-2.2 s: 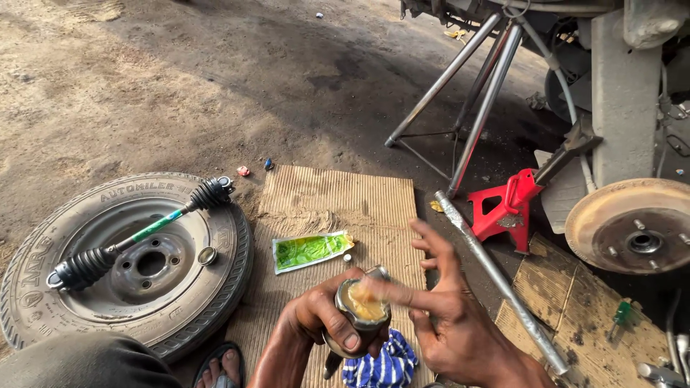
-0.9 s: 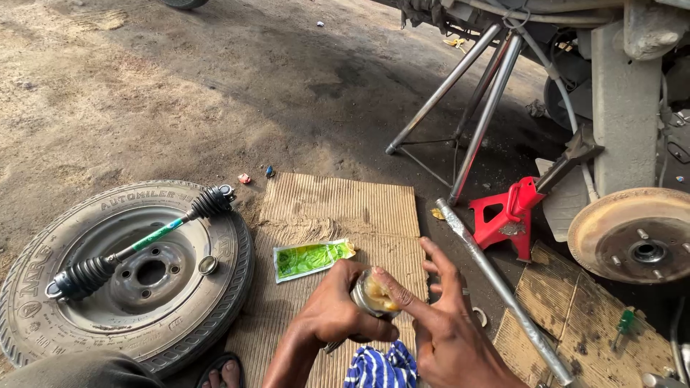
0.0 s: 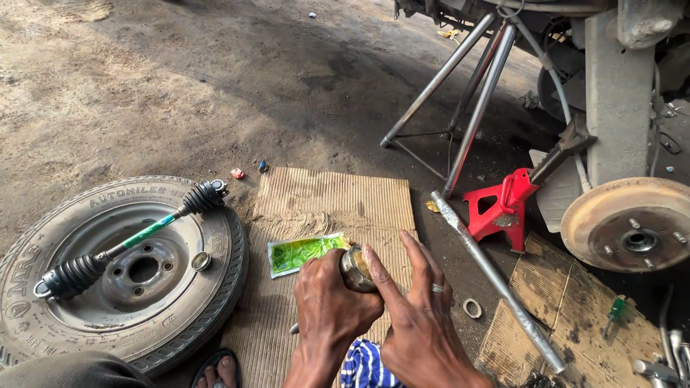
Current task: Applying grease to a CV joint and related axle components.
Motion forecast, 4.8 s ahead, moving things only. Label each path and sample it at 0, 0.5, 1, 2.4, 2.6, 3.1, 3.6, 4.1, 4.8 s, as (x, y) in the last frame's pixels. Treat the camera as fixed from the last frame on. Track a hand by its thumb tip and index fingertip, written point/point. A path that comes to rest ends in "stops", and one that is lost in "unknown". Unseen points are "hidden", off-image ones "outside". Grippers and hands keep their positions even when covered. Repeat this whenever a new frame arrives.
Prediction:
metal CV joint housing with long splined shaft: (357, 272) (357, 280) (355, 282) (357, 313) (355, 304) (351, 301) (351, 311) (345, 308) (350, 310)
left hand: (371, 278)/(351, 268) (377, 284)/(360, 280) (367, 309)/(353, 268) (330, 322)/(353, 285) (331, 308)/(372, 272) (335, 290)/(364, 277) (327, 305)/(369, 283) (316, 314)/(349, 281) (322, 319)/(351, 286)
right hand: (403, 326)/(366, 248) (412, 316)/(361, 271) (421, 310)/(364, 268) (403, 321)/(375, 251) (406, 325)/(364, 261) (419, 282)/(361, 249) (396, 335)/(379, 249) (441, 288)/(369, 278) (411, 313)/(392, 262)

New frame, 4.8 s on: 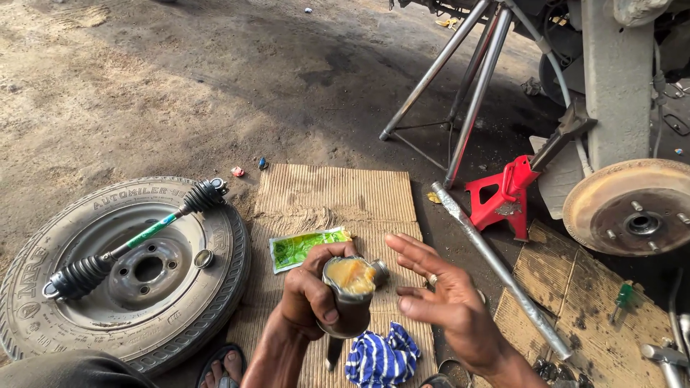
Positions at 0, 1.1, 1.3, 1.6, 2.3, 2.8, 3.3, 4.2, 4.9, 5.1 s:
metal CV joint housing with long splined shaft: (347, 300) (349, 287) (348, 274) (352, 262) (354, 263) (367, 270) (359, 272) (357, 312) (341, 284) (342, 286)
left hand: (319, 309)/(347, 276) (334, 292)/(334, 244) (352, 287)/(322, 240) (378, 271)/(316, 233) (381, 272)/(318, 230) (381, 290)/(333, 233) (372, 292)/(330, 236) (333, 302)/(362, 242) (328, 273)/(327, 236) (328, 275)/(330, 235)
right hand: (407, 299)/(387, 251) (386, 328)/(360, 244) (391, 325)/(365, 244) (389, 326)/(366, 243) (419, 294)/(382, 246) (419, 302)/(361, 242) (422, 289)/(367, 252) (408, 286)/(368, 259) (395, 316)/(360, 252) (402, 297)/(374, 239)

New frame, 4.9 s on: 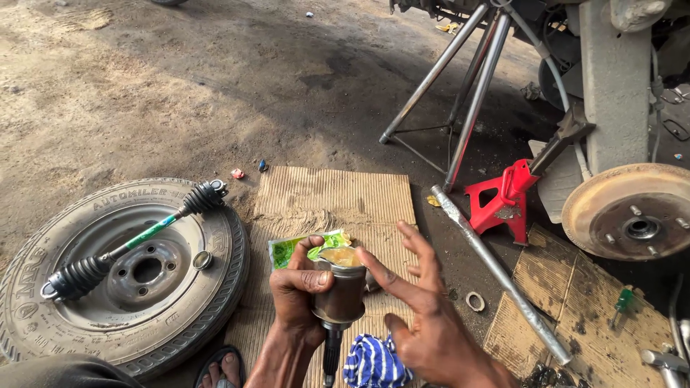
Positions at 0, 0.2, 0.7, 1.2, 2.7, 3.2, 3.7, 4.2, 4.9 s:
metal CV joint housing with long splined shaft: (340, 289) (341, 290) (345, 284) (332, 284) (359, 311) (346, 300) (337, 292) (346, 293) (345, 274)
left hand: (327, 277)/(327, 239) (327, 279)/(329, 239) (333, 262)/(335, 250) (316, 252)/(331, 254) (342, 335)/(338, 267) (334, 321)/(322, 261) (321, 310)/(313, 254) (339, 302)/(323, 257) (368, 279)/(328, 270)
right hand: (393, 322)/(359, 256) (400, 302)/(373, 244) (416, 275)/(373, 244) (400, 282)/(357, 261) (456, 254)/(417, 335) (476, 252)/(398, 294) (440, 272)/(377, 280) (379, 346)/(367, 264) (396, 336)/(370, 270)

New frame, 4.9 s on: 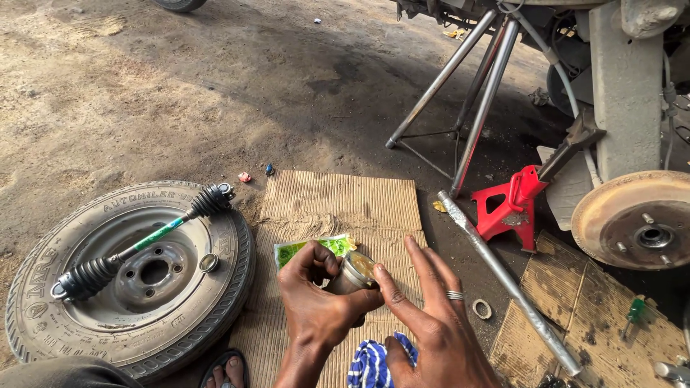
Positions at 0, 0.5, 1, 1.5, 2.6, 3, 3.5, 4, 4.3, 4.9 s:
metal CV joint housing with long splined shaft: hidden hidden hidden (436, 230) (359, 229) (364, 217) (363, 229) (370, 291) stops
blue and white striped cloth: (375, 364) (375, 364) (375, 364) (375, 364) (375, 364) (375, 364) (377, 363) (378, 281) (370, 264) (356, 279)
left hand: (375, 283)/(334, 273) (391, 277)/(343, 262) (385, 269)/(337, 260) (390, 270)/(338, 252) (340, 260)/(327, 236) (352, 264)/(338, 245) (344, 249)/(331, 249) (355, 250)/(390, 267) (378, 262)/(387, 270) (338, 260)/(357, 280)
right hand: (402, 341)/(377, 274) (422, 307)/(385, 244) (427, 305)/(393, 257) (428, 289)/(391, 236) (401, 365)/(392, 324) (387, 373)/(388, 342) (392, 354)/(396, 318) (409, 318)/(406, 244) (377, 326)/(379, 282) (365, 360)/(366, 319)

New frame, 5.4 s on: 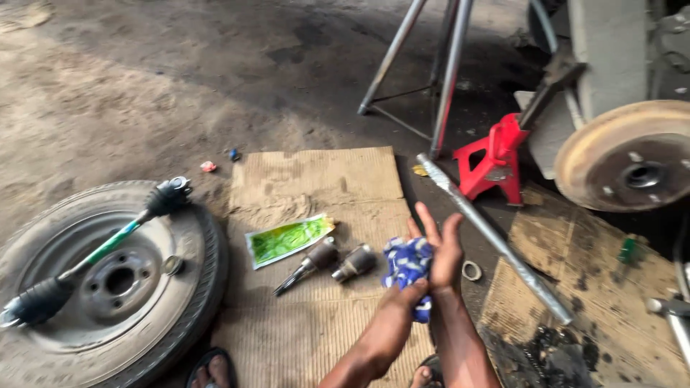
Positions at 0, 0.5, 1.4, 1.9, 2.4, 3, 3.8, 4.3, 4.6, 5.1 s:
blue and white striped cloth: (409, 269) (347, 255) (343, 246) (383, 242) (379, 258) (428, 257) (428, 253) (362, 248) (379, 231) (372, 262)
left hand: (410, 273)/(428, 278) (338, 229)/(356, 237) (335, 236)/(347, 229) (379, 281)/(376, 256) (380, 261)/(361, 209) (406, 290)/(398, 211) (410, 272)/(383, 188) (319, 236)/(309, 211) (380, 239)/(405, 238) (274, 227)/(357, 214)
right hand: (457, 214)/(418, 205) (425, 224)/(369, 231) (359, 269)/(354, 249) (389, 235)/(393, 221) (386, 238)/(374, 239) (433, 242)/(429, 233) (434, 225)/(421, 241) (363, 245)/(358, 238) (392, 225)/(381, 212) (377, 229)/(377, 212)

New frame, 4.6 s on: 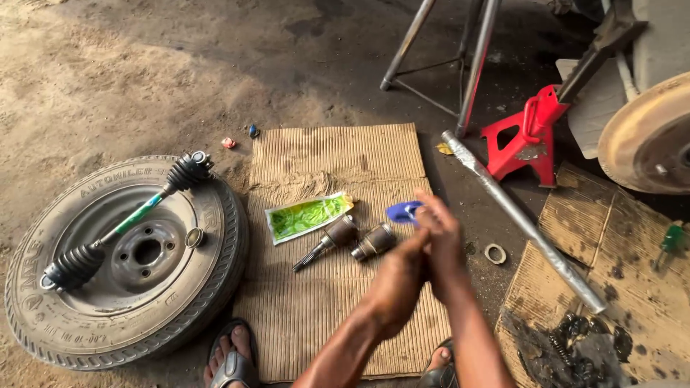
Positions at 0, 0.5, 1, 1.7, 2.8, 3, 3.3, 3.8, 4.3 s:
blue and white striped cloth: (405, 214) (398, 245) (375, 224) (430, 234) (342, 248) (369, 276) (402, 269) (361, 245) (377, 268)
left hand: (408, 222)/(435, 222) (297, 207)/(383, 196) (342, 239)/(382, 223) (329, 212)/(422, 219) (325, 208)/(337, 214) (362, 221)/(393, 229) (398, 248)/(416, 251) (352, 208)/(362, 215) (382, 249)/(392, 249)
right hand: (421, 208)/(408, 194) (405, 212)/(404, 195) (358, 234)/(355, 206) (447, 212)/(446, 191) (407, 222)/(372, 213) (460, 206)/(397, 184) (438, 192)/(432, 187) (363, 265)/(362, 287) (428, 212)/(386, 209)

